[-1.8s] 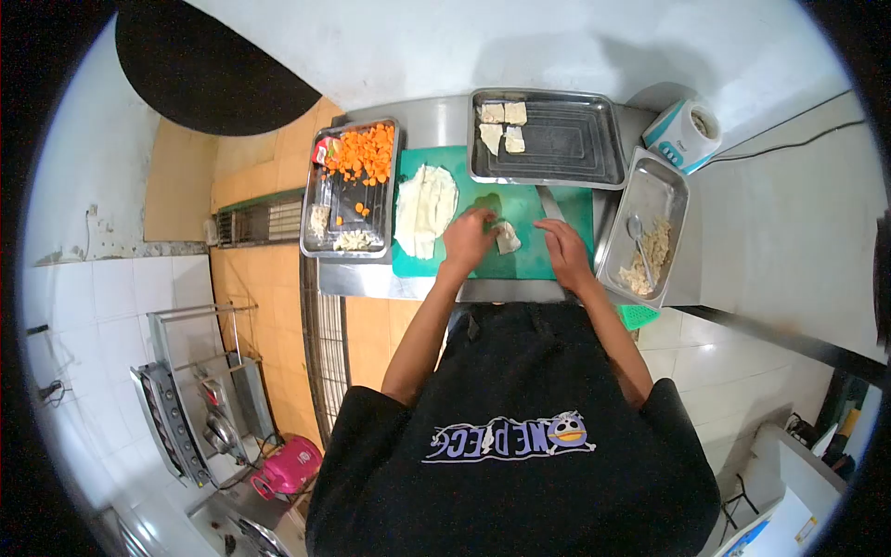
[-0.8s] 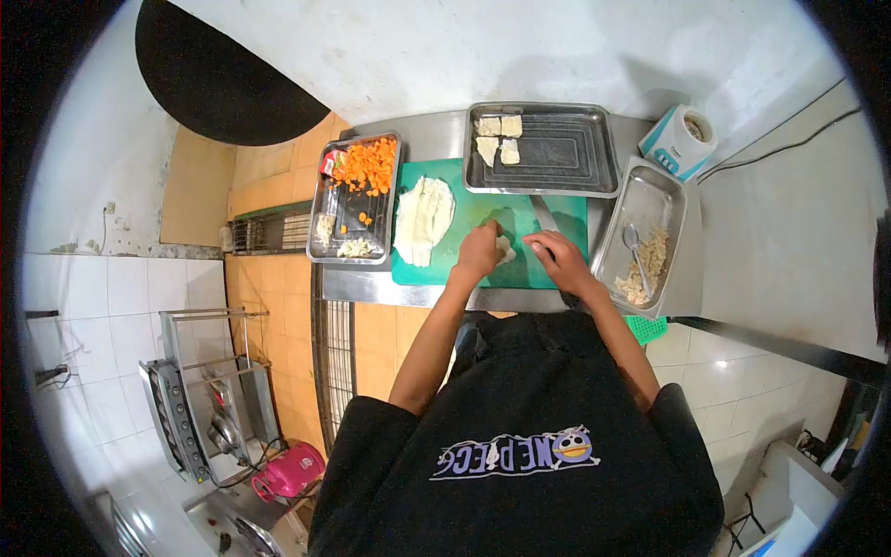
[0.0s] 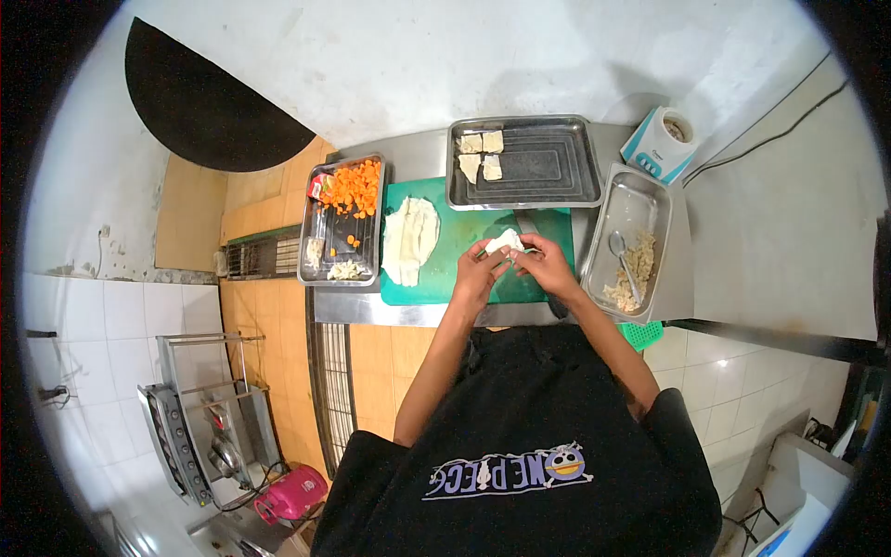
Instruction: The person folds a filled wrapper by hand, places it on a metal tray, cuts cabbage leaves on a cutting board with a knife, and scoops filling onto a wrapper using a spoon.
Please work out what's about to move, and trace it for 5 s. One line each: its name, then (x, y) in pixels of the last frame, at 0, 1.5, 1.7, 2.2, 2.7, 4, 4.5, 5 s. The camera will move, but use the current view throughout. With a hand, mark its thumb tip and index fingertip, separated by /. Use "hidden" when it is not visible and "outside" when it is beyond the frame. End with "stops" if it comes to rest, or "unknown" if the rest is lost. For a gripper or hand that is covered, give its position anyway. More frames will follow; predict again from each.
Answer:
right hand: (512, 253)/(510, 241) (507, 261)/(505, 255) (505, 260)/(503, 255) (505, 259)/(502, 255) (503, 256)/(501, 252) (494, 262)/(500, 234) (500, 249)/(500, 237) (500, 249)/(500, 240)

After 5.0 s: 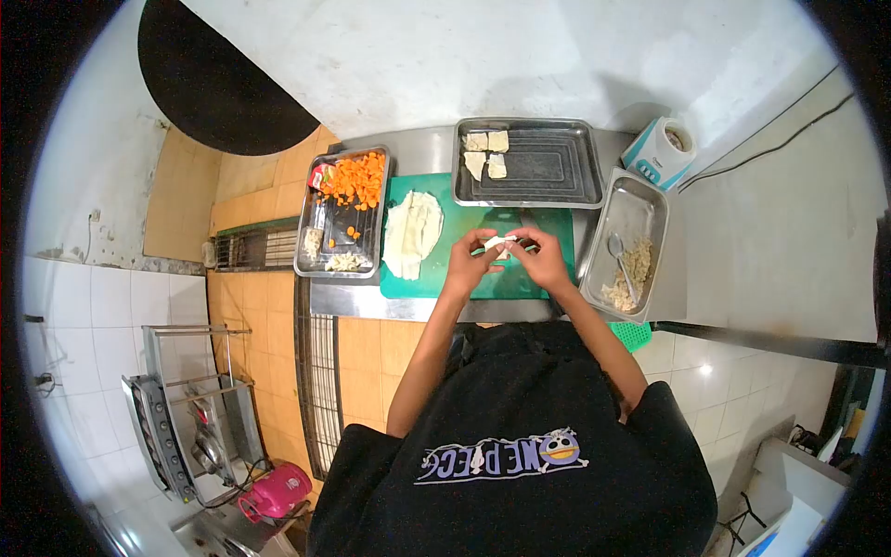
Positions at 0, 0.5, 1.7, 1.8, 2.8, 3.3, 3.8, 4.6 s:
left hand: (503, 246)/(497, 232) (498, 244)/(490, 232) (486, 236)/(480, 226) (485, 235)/(478, 226) (487, 233)/(479, 225) (500, 238)/(493, 227) (502, 243)/(493, 231) (484, 234)/(482, 226)
right hand: (506, 244)/(506, 236) (505, 247)/(503, 237) (500, 266)/(498, 237) (498, 269)/(495, 240) (508, 256)/(508, 241) (509, 242)/(507, 234) (514, 243)/(510, 235) (507, 231)/(502, 227)

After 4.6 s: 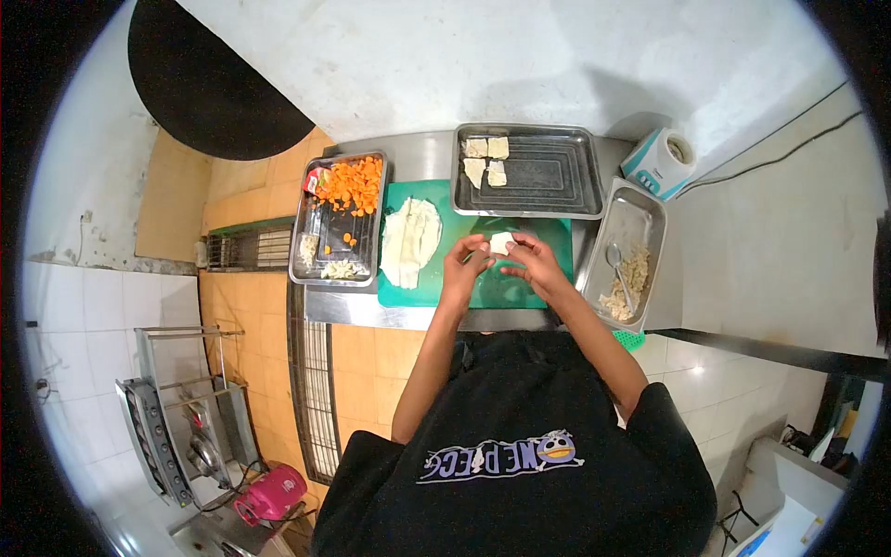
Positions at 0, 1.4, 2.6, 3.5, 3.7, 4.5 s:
small filled wrapper: (501, 244) (515, 160) (517, 146) stops
left hand: (484, 245)/(482, 236) (442, 249)/(445, 245) (423, 245)/(426, 240) (421, 242)/(427, 238) (422, 244)/(418, 238) (406, 239)/(407, 240)
right hand: (508, 243)/(502, 238) (514, 161)/(514, 153) (520, 150)/(517, 144) (578, 150)/(580, 149) (591, 211)/(578, 206) (549, 239)/(537, 239)

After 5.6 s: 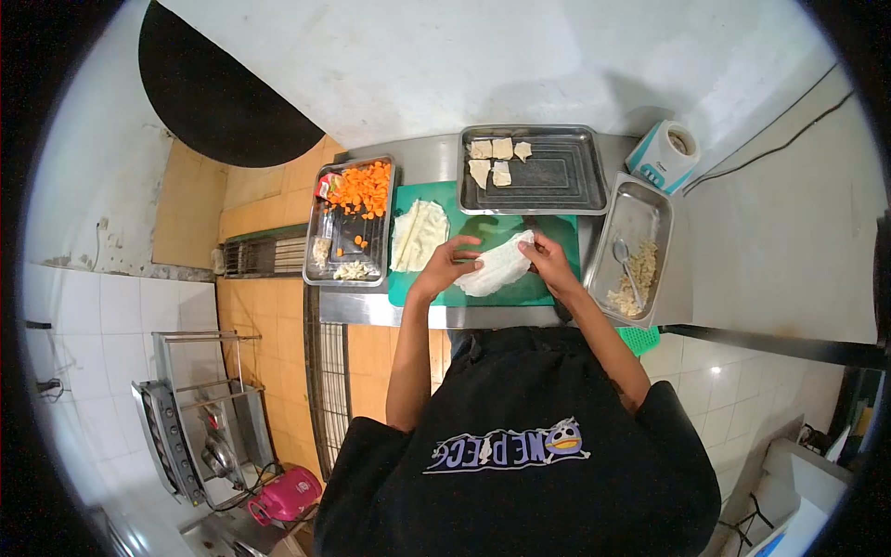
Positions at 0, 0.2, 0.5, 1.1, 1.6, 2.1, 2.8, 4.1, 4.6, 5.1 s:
left hand: (481, 266)/(479, 243) (473, 262)/(469, 238) (468, 263)/(465, 246) (488, 284)/(482, 278) (485, 282)/(482, 276) (480, 267)/(475, 253) (466, 275)/(471, 266) (472, 265)/(469, 246) (474, 260)/(468, 250) (466, 250)/(469, 242)
right hand: (519, 243)/(514, 242) (518, 246)/(515, 239) (518, 257)/(522, 236) (509, 275)/(508, 266) (508, 283)/(498, 268) (492, 262)/(492, 251) (505, 276)/(500, 269) (505, 253)/(501, 238) (510, 249)/(510, 240) (512, 248)/(512, 231)

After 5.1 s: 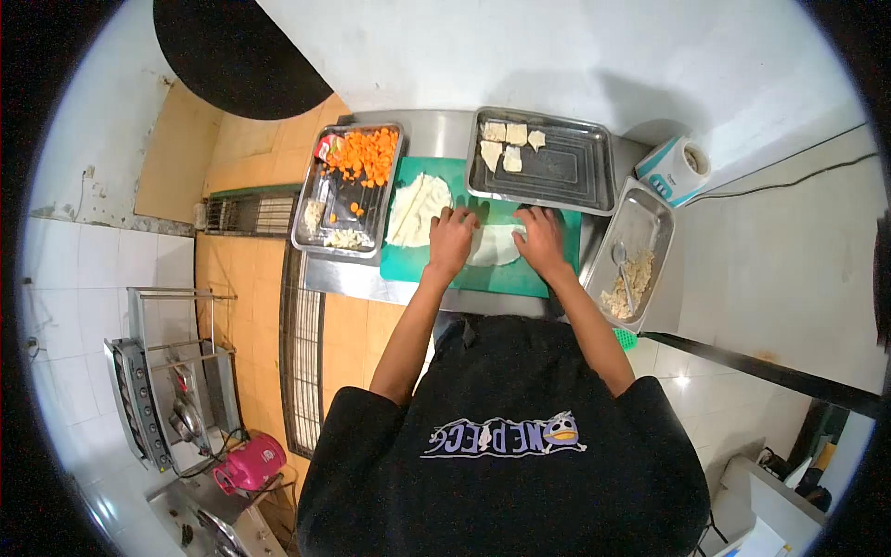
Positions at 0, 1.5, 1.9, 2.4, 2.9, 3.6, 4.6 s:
black-handled kitchen knife: (549, 240) (549, 240) (552, 250) (550, 245) (539, 258) (494, 262) (490, 258)
left hand: (468, 232)/(472, 224) (517, 276)/(510, 238) (510, 271)/(505, 242) (497, 268)/(501, 251) (497, 270)/(498, 239) (494, 272)/(487, 232) (485, 267)/(486, 229)
right hand: (515, 236)/(517, 219) (553, 276)/(549, 269) (550, 273)/(549, 263) (544, 276)/(547, 248) (538, 290)/(546, 261) (493, 298)/(500, 270) (487, 295)/(495, 268)

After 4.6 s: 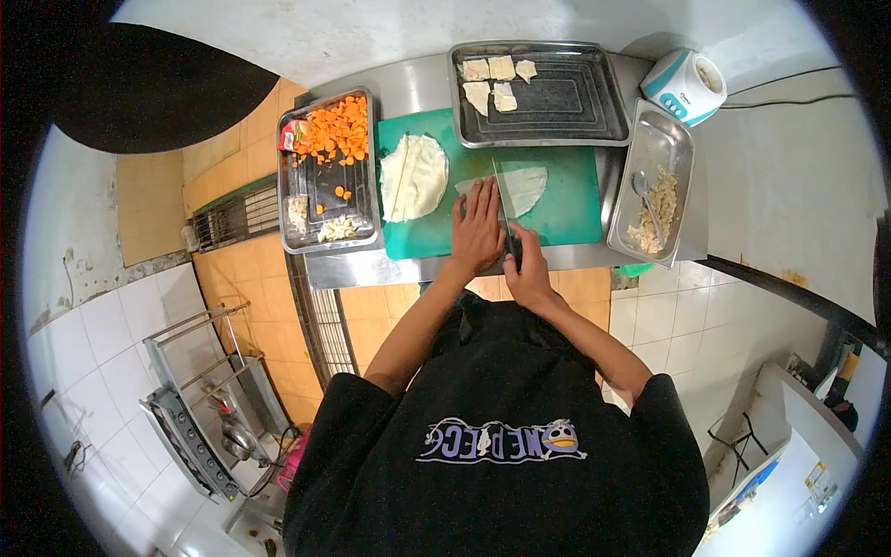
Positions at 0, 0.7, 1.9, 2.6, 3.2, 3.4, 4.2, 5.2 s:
black-handled kitchen knife: (505, 219) (508, 219) (508, 217) (508, 218) (507, 218) (508, 223) (513, 249) (529, 256)
right hand: (509, 256)/(512, 225) (513, 255)/(514, 223) (513, 254)/(515, 223) (514, 255)/(516, 223) (515, 260)/(517, 228) (516, 265)/(519, 234) (527, 294)/(527, 262) (543, 285)/(539, 259)

